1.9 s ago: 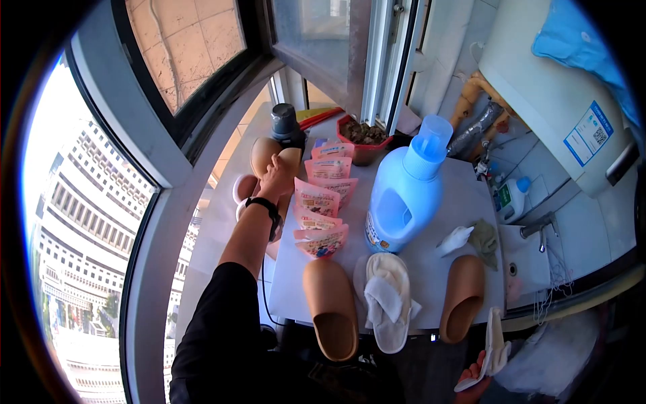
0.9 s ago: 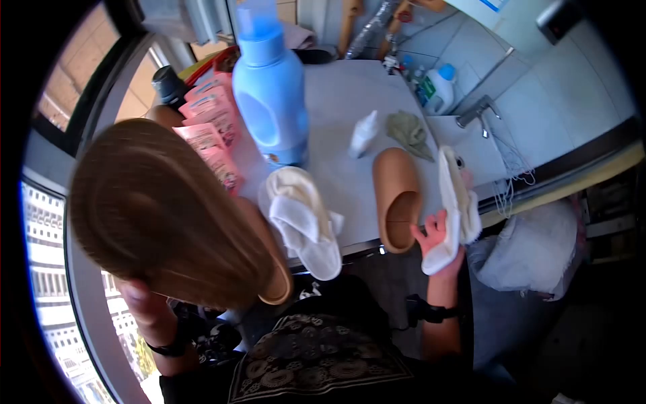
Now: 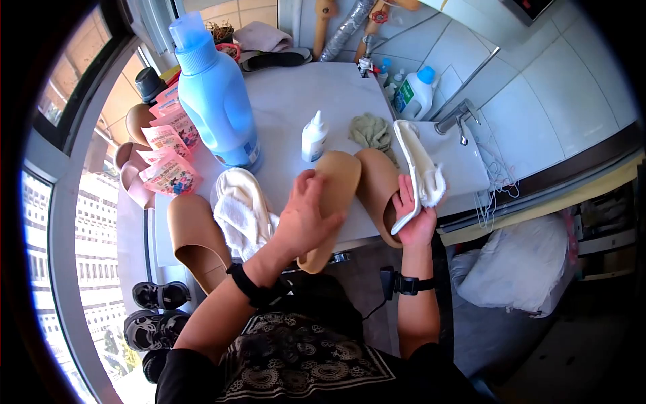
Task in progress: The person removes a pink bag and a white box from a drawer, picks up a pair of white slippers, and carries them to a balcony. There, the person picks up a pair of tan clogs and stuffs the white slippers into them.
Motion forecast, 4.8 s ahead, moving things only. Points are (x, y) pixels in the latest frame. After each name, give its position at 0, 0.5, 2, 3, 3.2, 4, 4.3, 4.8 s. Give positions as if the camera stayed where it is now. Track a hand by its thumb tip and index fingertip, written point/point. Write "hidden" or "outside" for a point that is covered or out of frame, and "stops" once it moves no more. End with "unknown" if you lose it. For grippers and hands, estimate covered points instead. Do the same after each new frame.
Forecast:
tan clog: (328, 207) (319, 227) (329, 212) stops
white fleece slipper liner: (418, 177) (422, 190) (402, 220) (403, 213) (401, 210) (399, 202) (390, 192) (390, 196)
left hand: (339, 214)/(321, 175) (321, 205)/(334, 189) (373, 169)/(382, 147) (369, 172)/(367, 157) (372, 175)/(365, 151) (368, 166)/(364, 149) (369, 168)/(364, 151) (365, 175)/(366, 147)
right hand: (428, 192)/(416, 175) (434, 209)/(427, 195) (409, 217)/(408, 215) (417, 220)/(414, 218) (402, 211)/(393, 205) (395, 180)/(383, 178) (381, 170)/(365, 160) (384, 175)/(370, 168)

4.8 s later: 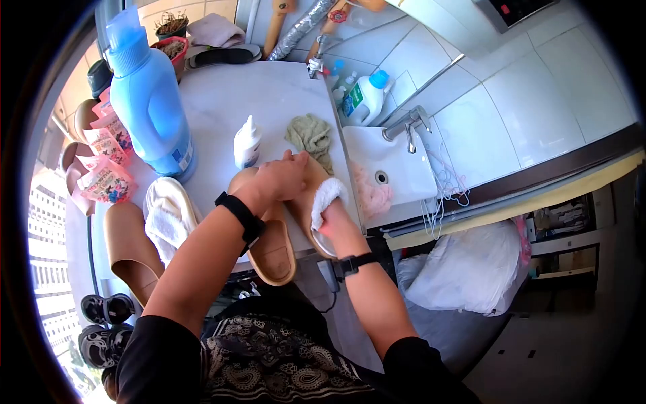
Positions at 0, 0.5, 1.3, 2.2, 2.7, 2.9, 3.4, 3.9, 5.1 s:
white fleece slipper liner: (327, 207) (330, 212) (329, 211) (330, 202) (329, 187) (327, 194) (322, 209) stops
white fleece slipper liner: (172, 217) (172, 217) (172, 217) (172, 217) (172, 217) (172, 217) (172, 217) (177, 234) (206, 241)
white fleece slipper liner: hidden hidden hidden hidden hidden hidden hidden (182, 258) (101, 279)
left hand: (300, 186)/(303, 155) (325, 212)/(308, 198) (317, 219)/(323, 183) (311, 221)/(314, 181) (315, 224)/(316, 182) (311, 221)/(309, 179) (160, 250)/(150, 220) (179, 290)/(173, 280) (97, 272)/(115, 254)
right hand: (321, 185)/(306, 177) (339, 196)/(337, 190) (340, 211)/(341, 198) (323, 256)/(328, 228) (328, 238)/(324, 225) (328, 241)/(326, 223) (212, 272)/(215, 242) (204, 274)/(215, 229) (220, 250)/(221, 233)

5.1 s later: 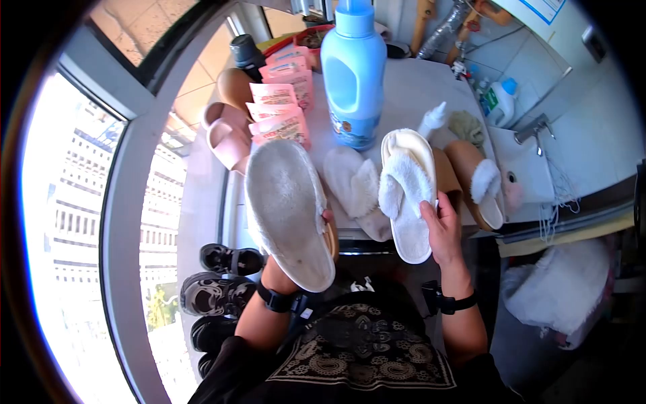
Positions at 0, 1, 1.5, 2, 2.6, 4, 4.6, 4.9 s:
tan clog: (330, 237) (330, 237) (330, 237) (330, 237) (330, 237) (330, 237) (303, 213) (298, 213)
white fleece slipper liner: (409, 195) (405, 195) (407, 181) stops
white fleece slipper liner: (289, 212) (306, 213) (328, 195) (345, 211) (365, 213) (433, 239) (378, 243) (351, 246)
left hand: (287, 204)/(315, 190) (337, 237)/(332, 213) (292, 195)/(289, 190) (318, 208)/(317, 201) (329, 207)/(343, 205) (411, 249)/(411, 236) (293, 211)/(288, 202) (303, 217)/(291, 216)
right hand: (422, 204)/(420, 191) (433, 200)/(424, 189) (374, 212)/(376, 186) (369, 204)/(367, 187) (397, 198)/(391, 207) (447, 249)/(452, 230) (401, 237)/(395, 223) (369, 238)/(367, 228)

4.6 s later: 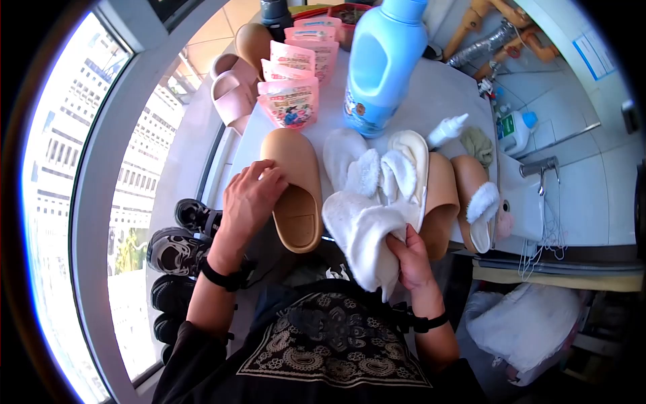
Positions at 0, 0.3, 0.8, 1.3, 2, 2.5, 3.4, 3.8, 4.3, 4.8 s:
tan clog: (294, 189) (288, 187) (289, 187) (288, 184) (281, 183) stops
white fleece slipper liner: (363, 237) (334, 233) (330, 235) (326, 228) (324, 226) (323, 225) (311, 212) (310, 216) (310, 213) (301, 211)
left hand: (283, 183)/(280, 173) (292, 192)/(279, 189) (292, 210)/(290, 178) (299, 214)/(289, 177) (279, 182)/(272, 158) (278, 178)/(273, 151) (268, 176)/(271, 149) stops
right hand: (388, 238)/(385, 221) (355, 230)/(356, 219) (349, 229)/(355, 220) (352, 226)/(358, 217) (332, 251)/(326, 243) (324, 249)/(322, 237) (295, 215)/(288, 202) (277, 198)/(274, 187) (275, 194)/(272, 183) (307, 221)/(300, 207)

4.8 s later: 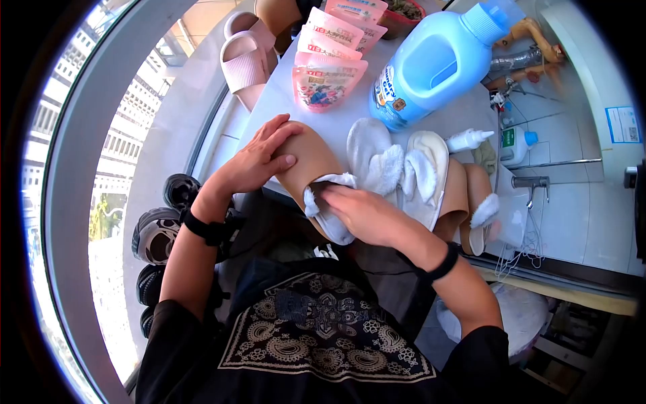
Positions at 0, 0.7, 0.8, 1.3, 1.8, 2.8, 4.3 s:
tan clog: (310, 177) (318, 178) (318, 178) (317, 177) (318, 179) (320, 183) (326, 181)
white fleece slipper liner: (327, 204) (332, 204) (333, 204) (332, 204) (332, 200) (334, 204) (375, 240)
right hand: (333, 215)/(325, 199) (355, 242)/(347, 229) (353, 243)/(344, 230) (356, 242)/(355, 232) (360, 230)/(363, 223) (355, 241)/(356, 230) (416, 256)/(414, 254)

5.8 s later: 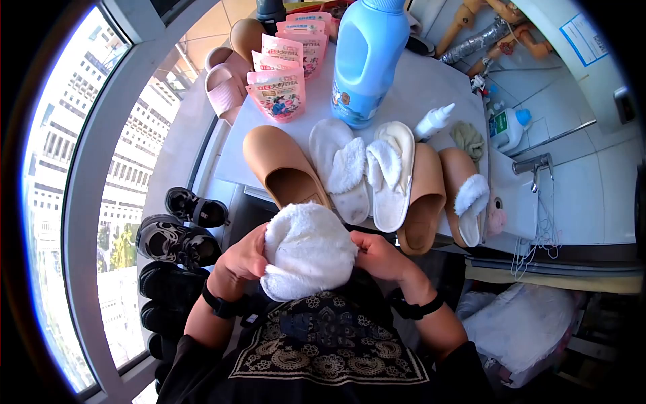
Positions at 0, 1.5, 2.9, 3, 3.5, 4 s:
white fleece slipper liner: (308, 250) (337, 229) (311, 196) (309, 193) (278, 198) (287, 212)
left hand: (264, 274)/(310, 224) (309, 254)/(320, 238) (270, 173)/(265, 161) (278, 179)/(275, 159) (260, 169)/(241, 168) (273, 201)/(256, 195)
right hand: (349, 261)/(334, 245) (346, 211)/(368, 210) (334, 175)/(337, 156) (325, 183)/(323, 165) (296, 220)/(294, 202) (309, 239)/(316, 233)

